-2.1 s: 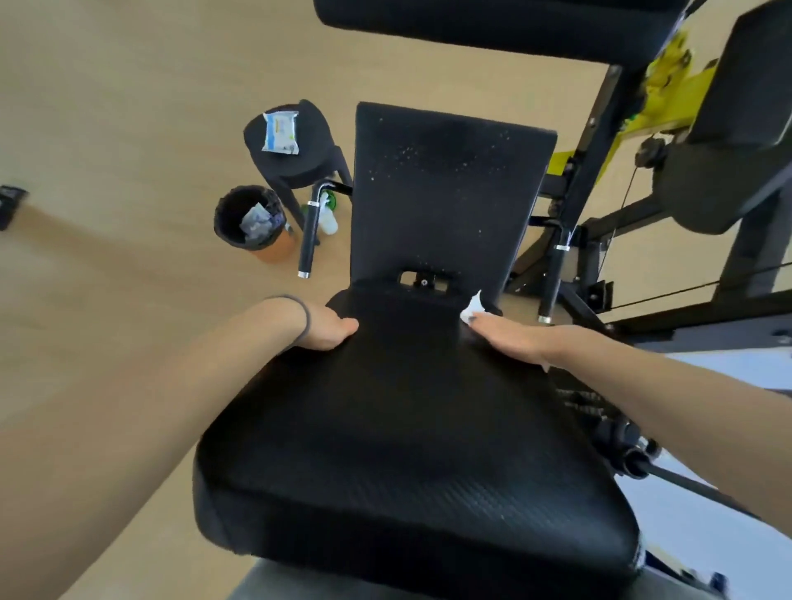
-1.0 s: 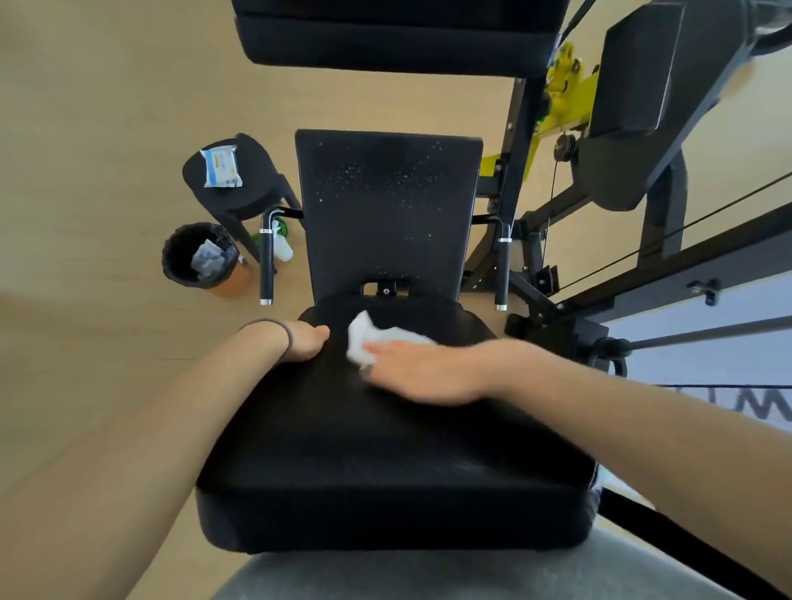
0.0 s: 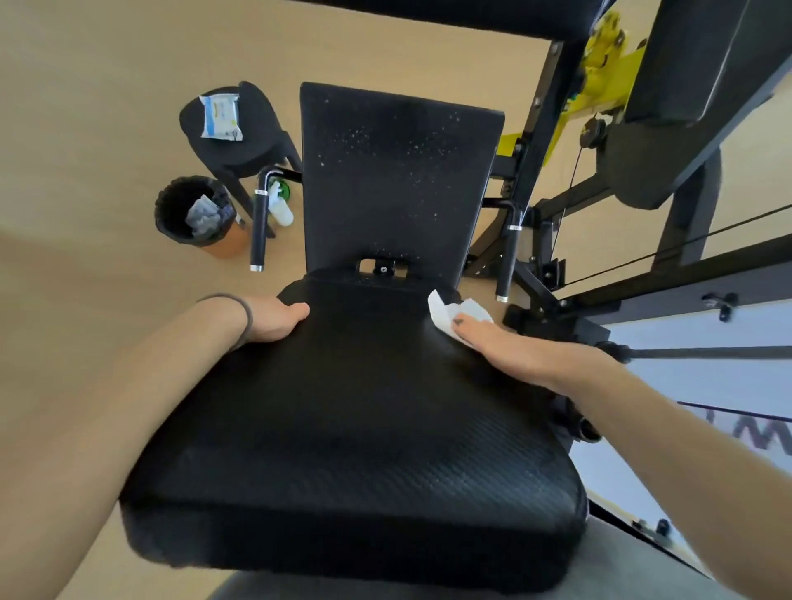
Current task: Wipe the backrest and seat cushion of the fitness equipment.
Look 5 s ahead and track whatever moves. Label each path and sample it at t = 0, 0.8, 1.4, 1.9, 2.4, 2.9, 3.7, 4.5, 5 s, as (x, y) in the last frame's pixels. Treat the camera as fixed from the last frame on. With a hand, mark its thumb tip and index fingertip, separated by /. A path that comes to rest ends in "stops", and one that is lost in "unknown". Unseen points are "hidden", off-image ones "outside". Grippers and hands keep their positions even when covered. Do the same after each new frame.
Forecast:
white wet wipe: (454, 315) (315, 292) (361, 283) (355, 308) (311, 303) (280, 280) (248, 281) (306, 311) (306, 303)
left hand: (303, 300)/(277, 321) (282, 306)/(281, 312) (275, 303)/(273, 321) (275, 308)/(279, 325) (268, 304)/(268, 314) (277, 314)/(292, 330) (239, 282)/(258, 295) (303, 300)/(297, 292) (315, 307)/(321, 333)
right hand: (445, 318)/(442, 335) (334, 303)/(333, 314) (364, 273)/(374, 284) (361, 312)/(354, 310) (326, 311)/(318, 300) (283, 272)/(299, 271) (208, 321)/(245, 326) (294, 326)/(316, 325) (298, 283)/(322, 305)

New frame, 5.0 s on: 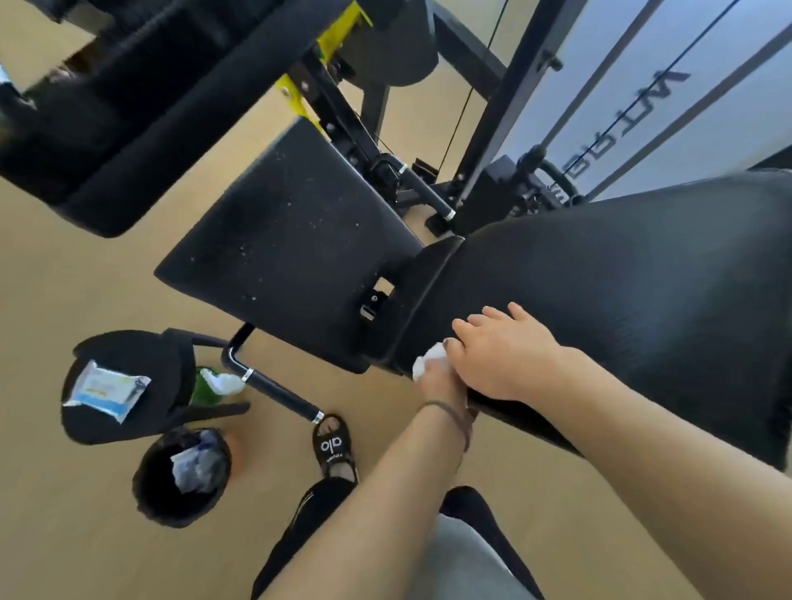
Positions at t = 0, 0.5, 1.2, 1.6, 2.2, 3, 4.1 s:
white wet wipe: (429, 359) (409, 342) (396, 317) (388, 315) (396, 288) (419, 266) (424, 324)
left hand: (450, 347)/(456, 361) (408, 346)/(406, 335) (407, 322)/(397, 311) (373, 340)/(367, 328) (376, 350)/(371, 349) (372, 340)/(366, 334) (375, 343)/(378, 349)
right hand: (453, 338)/(463, 335) (419, 379)/(418, 347) (380, 340)/(380, 341) (380, 340)/(384, 331) (414, 292)/(418, 289) (426, 261)/(443, 263) (449, 319)/(434, 319)

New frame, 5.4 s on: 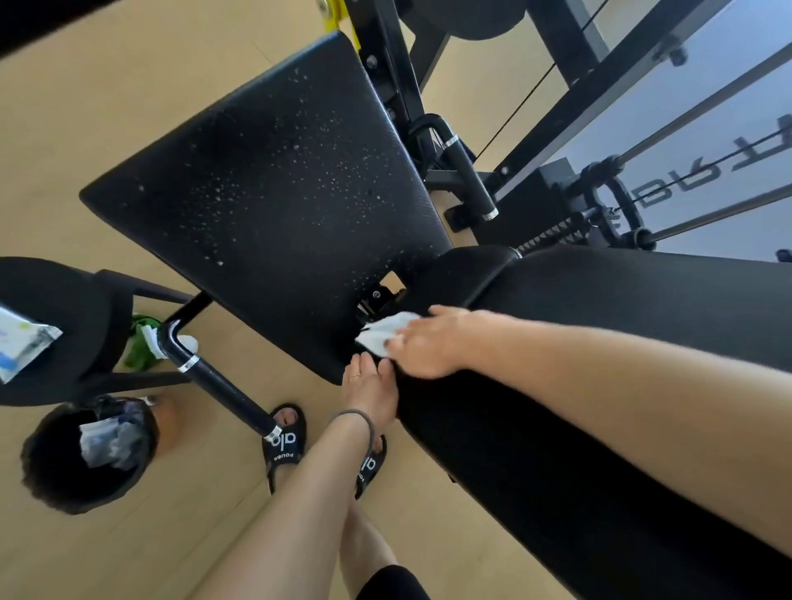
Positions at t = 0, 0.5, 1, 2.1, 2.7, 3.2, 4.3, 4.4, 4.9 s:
white wet wipe: (386, 332) (364, 324) (472, 249) (335, 358) (373, 308) hidden (341, 293) (310, 299) (220, 366)
left hand: (379, 371)/(376, 360) (375, 365)/(366, 354) (371, 367)/(363, 358) (318, 359)/(340, 367) (347, 339)/(360, 354) (353, 349)/(346, 357) (218, 339)/(215, 337) (210, 332)/(210, 331) (185, 323)/(202, 324)
right hand: (402, 344)/(405, 346) (378, 316)/(382, 312) (474, 257)/(502, 265) (349, 390)/(358, 389) (392, 300)/(393, 299) (461, 241)/(477, 242) (316, 300)/(323, 297) (276, 326)/(285, 310) (160, 409)/(183, 370)

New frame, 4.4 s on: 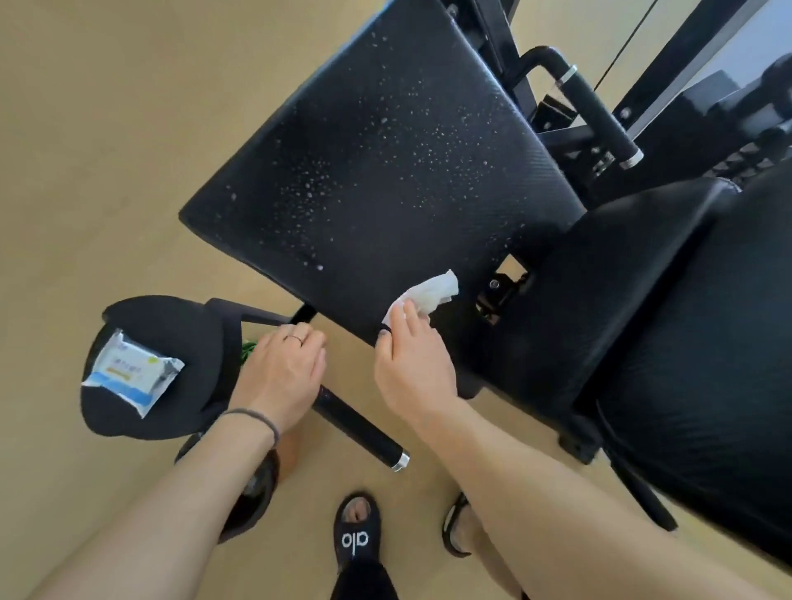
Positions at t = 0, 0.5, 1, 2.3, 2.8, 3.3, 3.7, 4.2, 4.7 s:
white wet wipe: (424, 296) (334, 386) (306, 388) (381, 424) (308, 398) (304, 394) (279, 366) (296, 341) (293, 356)
left hand: (318, 348)/(318, 347) (292, 340)/(308, 339) (286, 351)/(292, 360) (286, 350)/(295, 365) (251, 325)/(271, 306) (299, 387)/(305, 366) (257, 355)/(262, 348) (305, 343)/(297, 346) (304, 357)/(295, 362)
right hand: (392, 331)/(395, 313) (278, 441)/(296, 393) (288, 404)/(313, 370) (376, 425)/(382, 416) (284, 370)/(289, 374) (289, 412)/(311, 318) (293, 398)/(316, 336) (309, 388)/(324, 373) (314, 396)/(329, 380)

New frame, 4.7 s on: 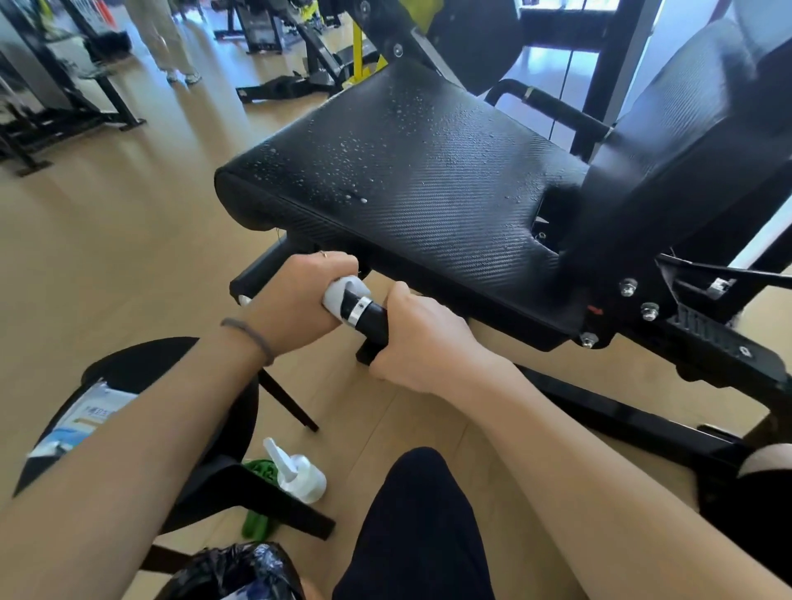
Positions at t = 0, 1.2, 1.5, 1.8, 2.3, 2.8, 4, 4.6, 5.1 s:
white wet wipe: (343, 294) (446, 239) (442, 229) (471, 242) (524, 260) (507, 239) (345, 182) (291, 182) (260, 166)
left hand: (356, 300)/(347, 296) (447, 251)/(458, 173) (401, 239)/(406, 218) (415, 248)/(413, 234) (418, 250)/(414, 234) (412, 244)/(412, 231) (327, 217)/(314, 229) (325, 209)/(316, 227) (321, 226)/(306, 231)
right hand: (374, 354)/(393, 317) (468, 239)/(467, 203) (438, 266)/(443, 225) (462, 273)/(473, 240) (506, 291)/(537, 267) (502, 264)/(505, 238) (361, 212)/(332, 199) (331, 200)/(295, 198) (301, 190)/(262, 181)

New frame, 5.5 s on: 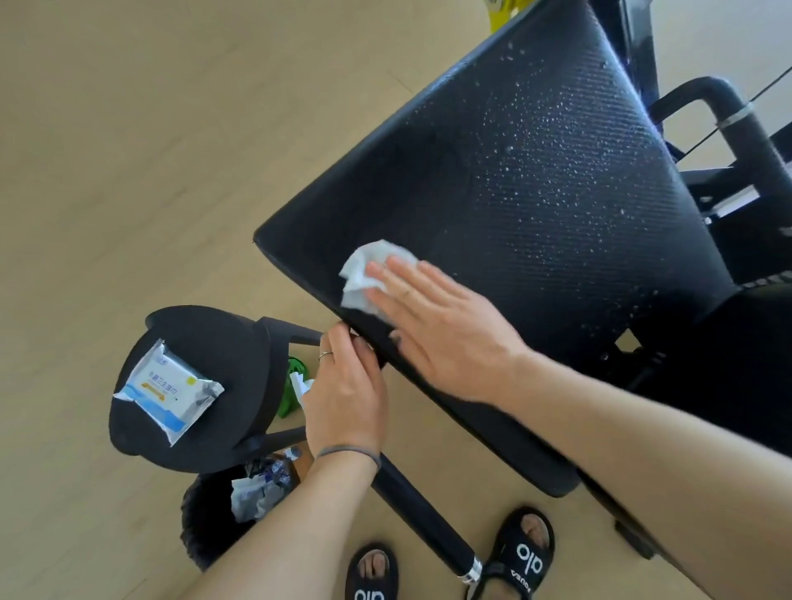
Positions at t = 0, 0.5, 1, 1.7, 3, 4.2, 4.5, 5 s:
white wet wipe: (374, 272) (453, 245) (550, 316) (598, 306) (696, 277) (711, 196) (653, 148) (670, 154)
left hand: (356, 338)/(349, 337) (361, 337)/(355, 340) (429, 323)/(416, 343) (512, 291)/(484, 295) (556, 267)/(530, 291) (563, 272)/(533, 282) stops
right hand: (401, 326)/(384, 276) (463, 311)/(454, 256) (510, 346)/(542, 316) (563, 310)/(590, 292) (658, 270)/(690, 267) (681, 197)/(700, 188) (637, 178)/(643, 149) (650, 173)/(657, 155)

